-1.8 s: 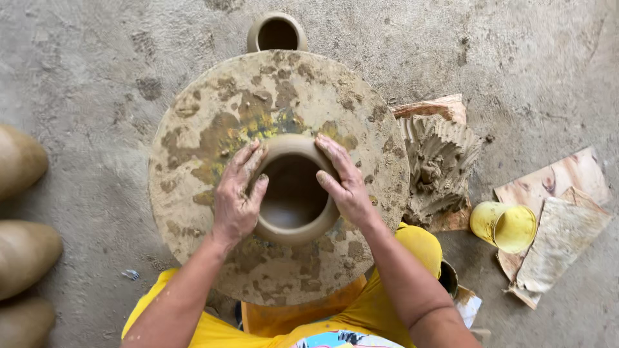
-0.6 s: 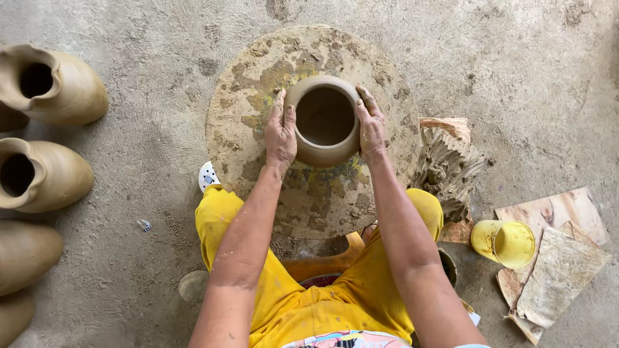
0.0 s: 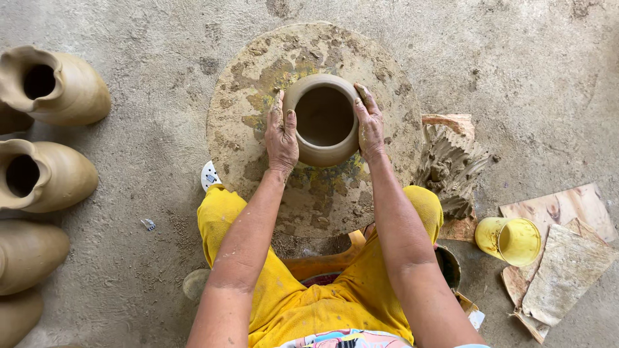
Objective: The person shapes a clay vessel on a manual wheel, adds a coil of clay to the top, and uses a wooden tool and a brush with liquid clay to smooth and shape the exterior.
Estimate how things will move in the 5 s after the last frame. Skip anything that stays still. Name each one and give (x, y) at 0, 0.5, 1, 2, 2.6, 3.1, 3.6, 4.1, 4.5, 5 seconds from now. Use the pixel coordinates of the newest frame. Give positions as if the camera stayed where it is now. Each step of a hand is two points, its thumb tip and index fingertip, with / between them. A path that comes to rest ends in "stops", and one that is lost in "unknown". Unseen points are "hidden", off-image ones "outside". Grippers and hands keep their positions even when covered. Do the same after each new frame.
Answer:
round clay vessel: (324, 120) (326, 118) (326, 118) (314, 114) (319, 111) (320, 108) (341, 115) stops
round pottery wheel: (315, 130) (320, 128) (325, 124) (324, 109) (326, 106) (327, 123) stops
lump of clay worked into a coil: hidden hidden hidden hidden (390, 200) (401, 202) (467, 135) (420, 136) (409, 145) (384, 178)
left hand: (292, 110)/(281, 93) (296, 126)/(280, 100) (347, 125)/(327, 83) (336, 123)/(313, 96) (342, 122)/(319, 97) (338, 121)/(320, 91) (438, 106)/(428, 100) (415, 120)/(434, 111) (395, 122)/(425, 120) (358, 150)/(398, 146)
right hand: (356, 101)/(359, 85) (350, 90)/(344, 77) (361, 91)/(388, 67) (393, 187)/(407, 175) (390, 192)/(392, 193) (401, 195)/(406, 199) (501, 178)/(497, 162) (373, 189)/(400, 177) (384, 183)/(388, 183) (572, 199)/(568, 189)

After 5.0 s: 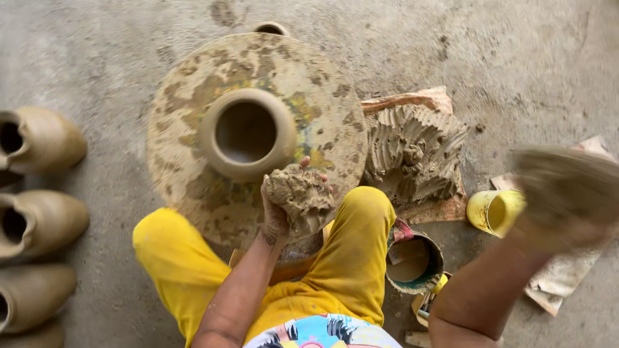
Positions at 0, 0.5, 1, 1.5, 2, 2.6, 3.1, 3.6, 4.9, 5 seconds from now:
lump of clay worked into a coil: (299, 196) (270, 248) (285, 281) (234, 267) (265, 300) (282, 269) (288, 207) (212, 279) (275, 229) (273, 207)
left hand: (260, 176)/(308, 157) (241, 240)/(263, 220) (257, 329)/(251, 230) (213, 227)/(241, 207) (230, 265)/(264, 249) (242, 304)/(238, 213) (277, 283)/(214, 228) (192, 217)/(227, 195) (277, 266)/(242, 200) (274, 244)/(206, 210)
right hand: (518, 166)/(515, 153) (361, 246)/(333, 233) (283, 290)/(282, 249) (273, 337)/(262, 324) (278, 303)/(266, 279) (305, 304)/(280, 256) (288, 212)/(286, 196) outside (288, 211)/(275, 203) (278, 204)/(271, 196)

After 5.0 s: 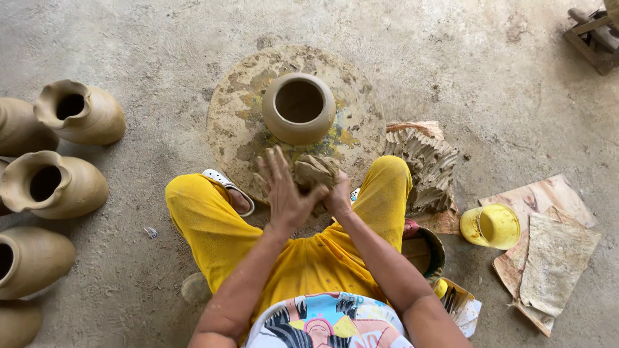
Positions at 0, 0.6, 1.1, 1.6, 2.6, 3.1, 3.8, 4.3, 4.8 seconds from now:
lump of clay worked into a coil: (315, 174) (285, 175) (323, 180) (331, 185) (337, 177) (334, 190) (320, 179) (287, 181) (310, 197)
left hand: (321, 184)/(281, 145) (260, 155)/(293, 144) (293, 172)/(303, 154) (320, 187)/(314, 141) (293, 154)/(328, 157) (306, 193)/(285, 142) (333, 196)/(292, 155) (258, 161)/(284, 150) (277, 165)/(313, 145)
right hand: (320, 171)/(316, 165) (415, 139)/(421, 118) (326, 214)/(335, 163) (325, 205)/(326, 182) (341, 179)/(343, 161) (335, 223)/(332, 177) (312, 187)/(315, 178) (497, 201)/(501, 163) (410, 184)/(378, 165)

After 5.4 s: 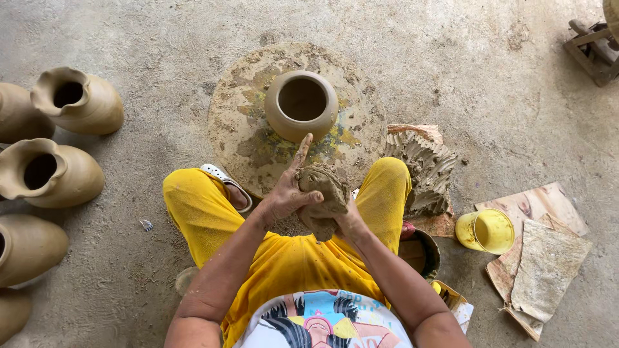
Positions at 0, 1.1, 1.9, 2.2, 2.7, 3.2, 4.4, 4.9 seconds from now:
lump of clay worked into a coil: (324, 196) (323, 202) (319, 194) (320, 182) (317, 196) (298, 189) (323, 167) (334, 178)
left hand: (324, 203)/(311, 134) (298, 159)/(333, 147) (337, 203)/(321, 175) (347, 206)/(311, 158) (324, 195)/(305, 148) (316, 187)/(309, 171) (344, 192)/(324, 149) (349, 196)/(335, 155)
right hand: (313, 215)/(310, 191) (334, 175)/(333, 160) (307, 222)/(330, 181) (314, 196)/(343, 170) (326, 248)/(327, 170) (299, 228)/(340, 175) (352, 184)/(336, 166) (330, 246)/(328, 179)

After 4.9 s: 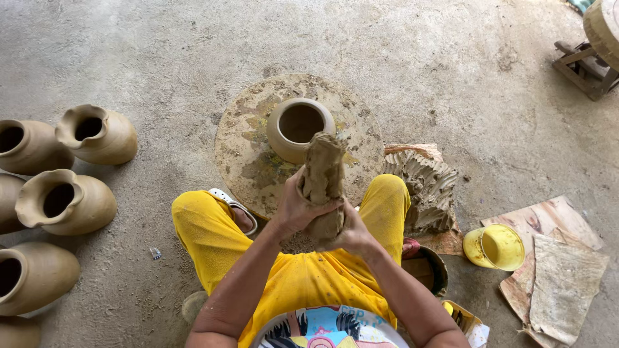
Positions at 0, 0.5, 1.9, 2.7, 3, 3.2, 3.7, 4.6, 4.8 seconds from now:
lump of clay worked into a coil: (324, 186) (316, 180) (300, 152) (345, 191) (348, 178) (352, 173) (350, 168) (357, 155) (354, 159)
left hand: (337, 200)/(323, 164) (334, 196)/(324, 164) (338, 195)/(309, 165) (346, 231)/(329, 200) (346, 234)/(329, 176) (355, 227)/(340, 185) (342, 230)/(336, 186) (351, 217)/(306, 162) (337, 225)/(313, 164)
right hand: (324, 250)/(320, 188) (321, 214)/(329, 185) (316, 209)/(323, 181) (397, 195)/(371, 117) (334, 185)/(338, 154) (330, 171)/(349, 136) (331, 195)/(337, 147) (338, 157)/(373, 111) (348, 173)/(365, 112)

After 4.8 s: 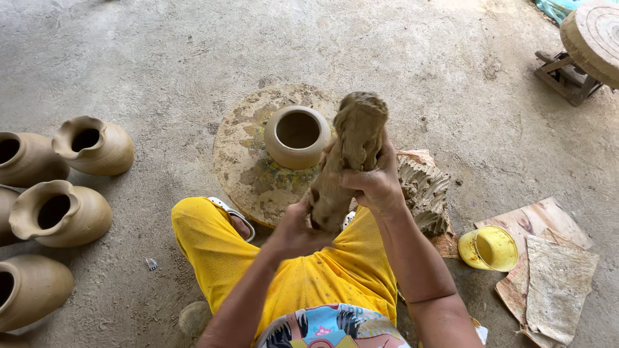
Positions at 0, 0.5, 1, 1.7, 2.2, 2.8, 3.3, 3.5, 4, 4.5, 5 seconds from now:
lump of clay worked into a coil: (348, 160) (335, 166) (331, 182) (345, 173) (341, 162) (330, 198) (339, 191) (346, 185) (361, 167) (401, 137) (360, 140)
left hand: (333, 225)/(309, 167) (344, 217)/(328, 184) (347, 238)/(334, 171) (347, 247)/(342, 181) (334, 221)/(322, 188) (342, 234)/(336, 156) (350, 240)/(339, 181) (346, 253)/(346, 192) (349, 245)/(342, 182) (326, 194)/(322, 163) (300, 165)/(308, 140)
right hand: (343, 173)/(357, 114) (322, 187)/(346, 108) (324, 185)/(321, 129) (344, 171)/(344, 116) (349, 160)/(375, 82) (316, 199)/(316, 177) (331, 177)/(331, 152) (344, 167)/(343, 139) (364, 134)/(372, 108) (439, 94)/(446, 85) (400, 111)/(406, 107)

